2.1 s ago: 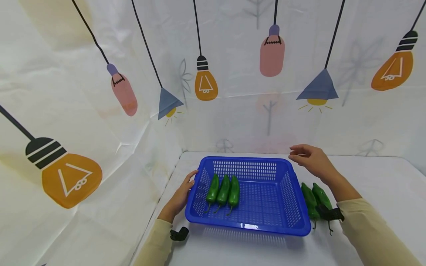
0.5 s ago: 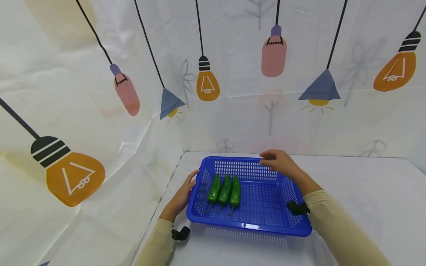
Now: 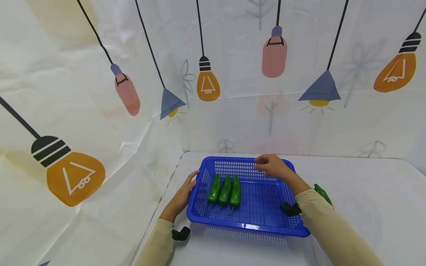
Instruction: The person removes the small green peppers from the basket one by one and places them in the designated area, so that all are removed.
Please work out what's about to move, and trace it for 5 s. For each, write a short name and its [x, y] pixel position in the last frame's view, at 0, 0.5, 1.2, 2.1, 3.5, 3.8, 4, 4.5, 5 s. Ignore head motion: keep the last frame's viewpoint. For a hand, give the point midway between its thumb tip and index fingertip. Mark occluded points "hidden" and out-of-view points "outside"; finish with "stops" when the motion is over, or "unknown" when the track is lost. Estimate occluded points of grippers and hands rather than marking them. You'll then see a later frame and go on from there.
small green pepper: [236, 193] [236, 193] [236, 193] [236, 193] [239, 194] [239, 193] [240, 191] [244, 186] [251, 181]
right hand: [256, 166] [250, 171] [241, 179] [240, 184] [240, 187] [240, 186] [240, 184] [245, 180] [252, 175]

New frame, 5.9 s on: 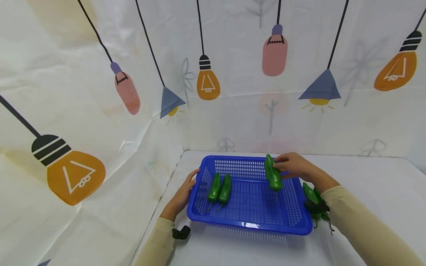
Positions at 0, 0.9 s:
small green pepper: [273, 174] [299, 173]
right hand: [276, 166] [301, 164]

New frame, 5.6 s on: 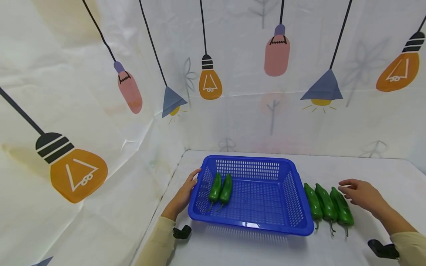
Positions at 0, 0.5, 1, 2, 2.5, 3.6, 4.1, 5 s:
right hand: [345, 188] [331, 182] [321, 178] [301, 165] [287, 160] [259, 161] [250, 165] [238, 175]

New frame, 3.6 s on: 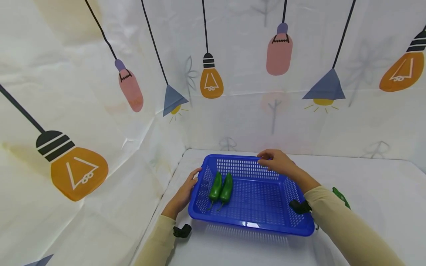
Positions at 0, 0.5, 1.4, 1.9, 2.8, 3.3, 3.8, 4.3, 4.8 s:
small green pepper: [227, 189] [227, 189] [227, 189] [227, 189] [227, 190] [228, 190] [232, 187] [239, 182] [246, 178]
right hand: [260, 161] [251, 165] [238, 174] [234, 179] [231, 182] [231, 181] [234, 179] [240, 174] [248, 169]

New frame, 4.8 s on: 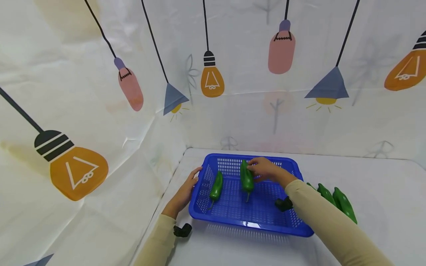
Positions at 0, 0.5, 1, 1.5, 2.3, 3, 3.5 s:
small green pepper: [247, 177] [252, 176] [260, 174] [271, 172] [290, 171] [307, 172] [318, 176]
right hand: [249, 169] [253, 167] [261, 164] [271, 162] [292, 160] [309, 162] [322, 166]

